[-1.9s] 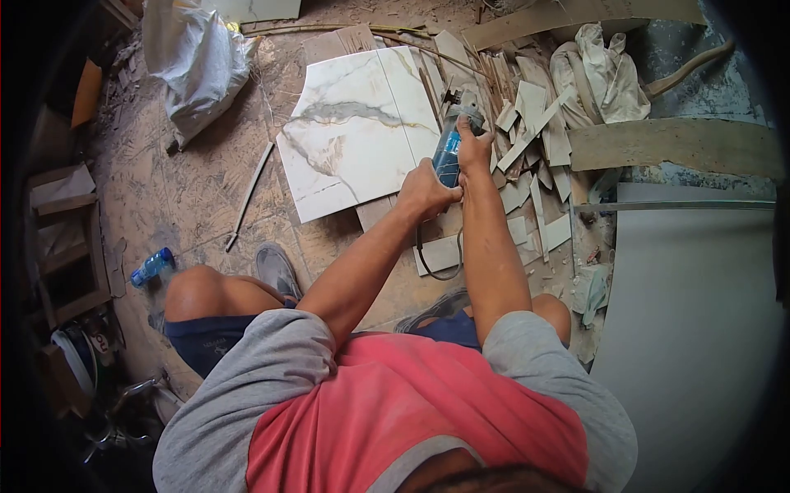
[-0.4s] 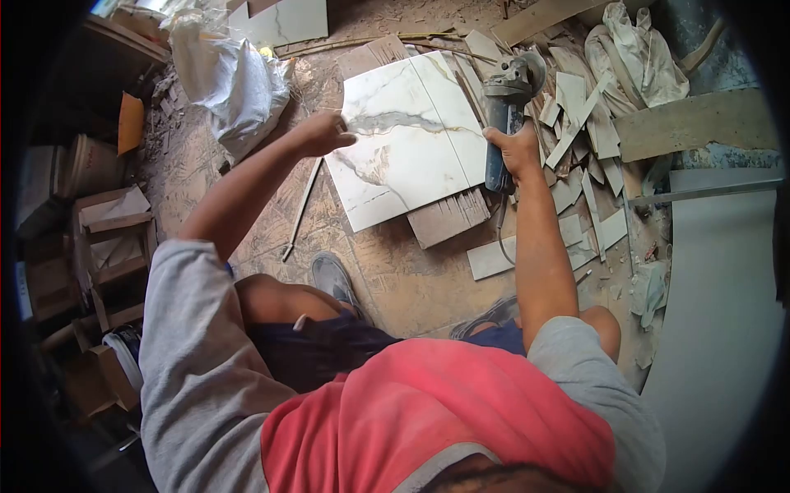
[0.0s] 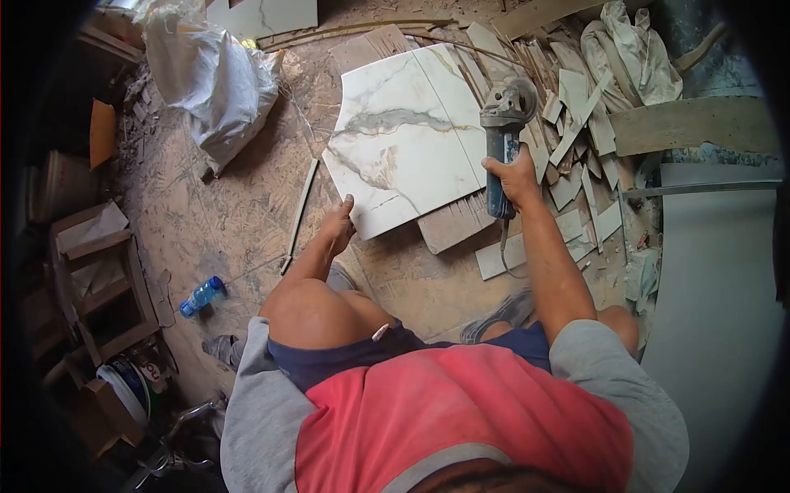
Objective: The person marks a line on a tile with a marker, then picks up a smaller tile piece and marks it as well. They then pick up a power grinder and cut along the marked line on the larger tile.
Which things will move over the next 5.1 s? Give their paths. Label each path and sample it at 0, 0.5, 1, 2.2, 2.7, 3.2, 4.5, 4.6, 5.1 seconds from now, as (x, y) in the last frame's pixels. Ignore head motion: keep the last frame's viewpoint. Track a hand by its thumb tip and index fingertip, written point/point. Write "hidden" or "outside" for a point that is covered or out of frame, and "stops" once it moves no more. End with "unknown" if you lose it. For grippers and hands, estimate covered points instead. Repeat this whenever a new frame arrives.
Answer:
blue and grey angle grinder: (504, 142) (462, 117) (401, 86) (395, 81) (395, 80) (396, 81) (395, 84) stops
left hand: (350, 196)/(359, 200) (349, 216)/(352, 212) (348, 223)/(351, 221) stops
right hand: (486, 160)/(505, 151) (448, 132)/(471, 117) (398, 110)/(420, 94) (391, 103)/(418, 80) (392, 104)/(416, 82) (391, 104)/(416, 83) (391, 107)/(418, 83) stops

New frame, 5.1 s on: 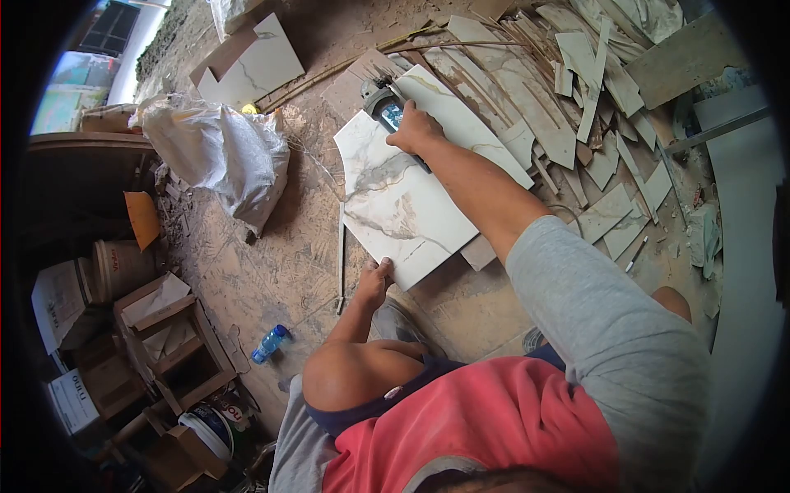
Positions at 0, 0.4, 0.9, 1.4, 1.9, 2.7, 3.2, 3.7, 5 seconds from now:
blue and grey angle grinder: (393, 116) (396, 120) (401, 124) (407, 129) (412, 133) (419, 141) (425, 146) hidden (450, 172)
right hand: (395, 141)/(414, 109) (398, 145)/(418, 110) (404, 149)/(423, 113) (409, 154)/(429, 121) (413, 158)/(433, 126) (419, 167)/(441, 128) (427, 173)/(446, 139) unknown

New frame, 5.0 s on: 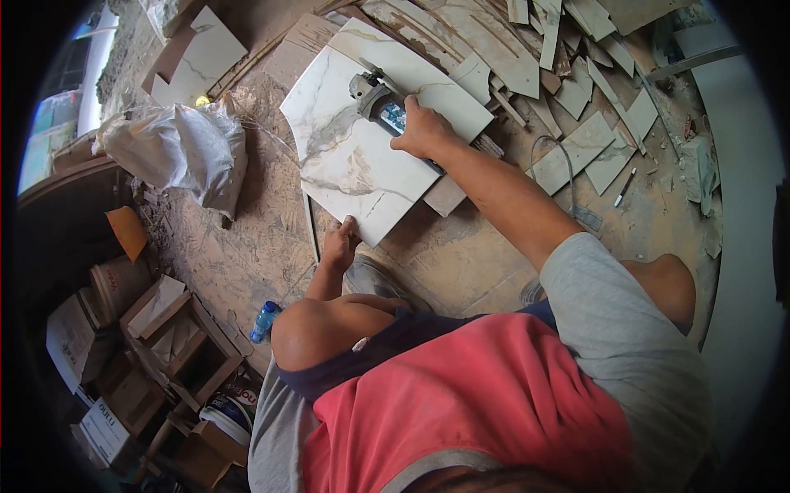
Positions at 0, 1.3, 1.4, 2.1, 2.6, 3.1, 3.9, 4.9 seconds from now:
blue and grey angle grinder: (395, 118) (409, 128) (410, 128) (419, 135) (426, 141) (431, 146) (444, 155) (459, 170)
right hand: (400, 143)/(415, 110) (415, 155)/(430, 121) (416, 155)/(430, 121) (425, 162)/(439, 127) (434, 169)/(445, 132) (438, 174)/(452, 137) (449, 183)/(463, 148) (466, 197)/(478, 154)

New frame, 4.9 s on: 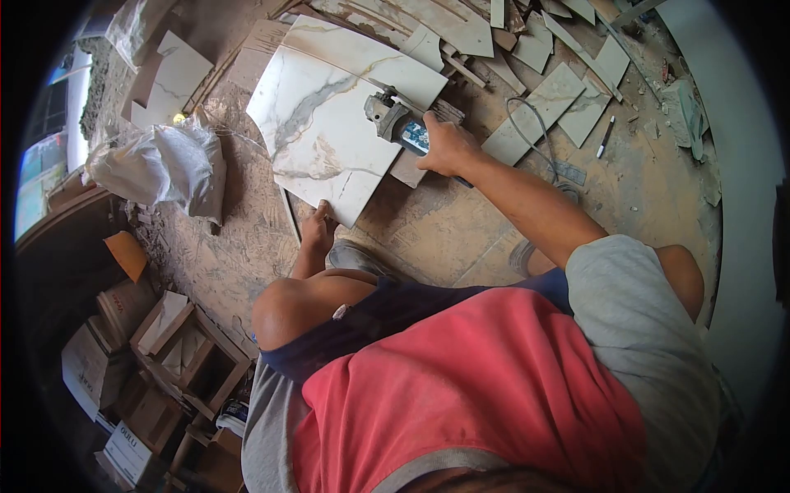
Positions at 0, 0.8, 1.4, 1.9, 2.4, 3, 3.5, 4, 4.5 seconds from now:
blue and grey angle grinder: (416, 137) (431, 145) (444, 157) (441, 131) (286, 72) (276, 67) stops
right hand: (426, 161)/(434, 118) (440, 172)/(448, 126) (453, 181)/(463, 146) (447, 160)/(458, 120) (295, 94)/(307, 60) (284, 87)/(295, 51) stops

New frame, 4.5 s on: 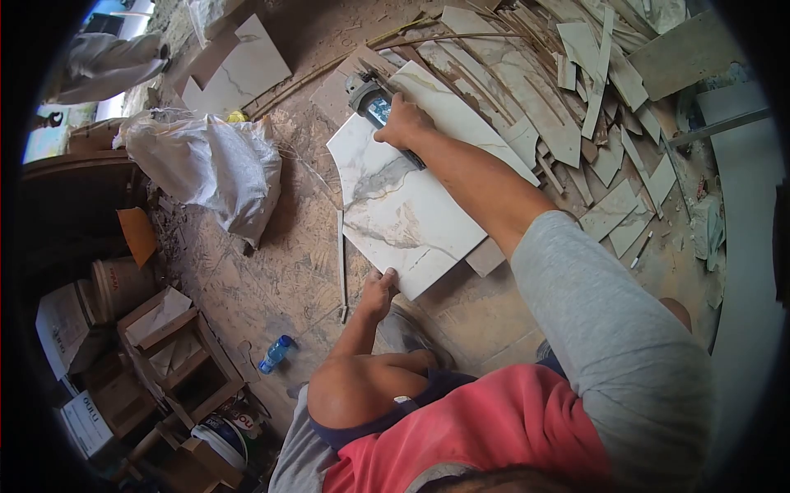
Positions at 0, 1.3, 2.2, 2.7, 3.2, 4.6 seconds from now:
blue and grey angle grinder: (380, 111) (384, 115) (399, 126) (406, 133) (415, 143) (434, 160)
right hand: (381, 138)/(404, 98) (386, 141)/(408, 100) (400, 155)/(421, 110) (408, 164)/(429, 118) (419, 174)/(438, 126) (440, 189)/(456, 151)

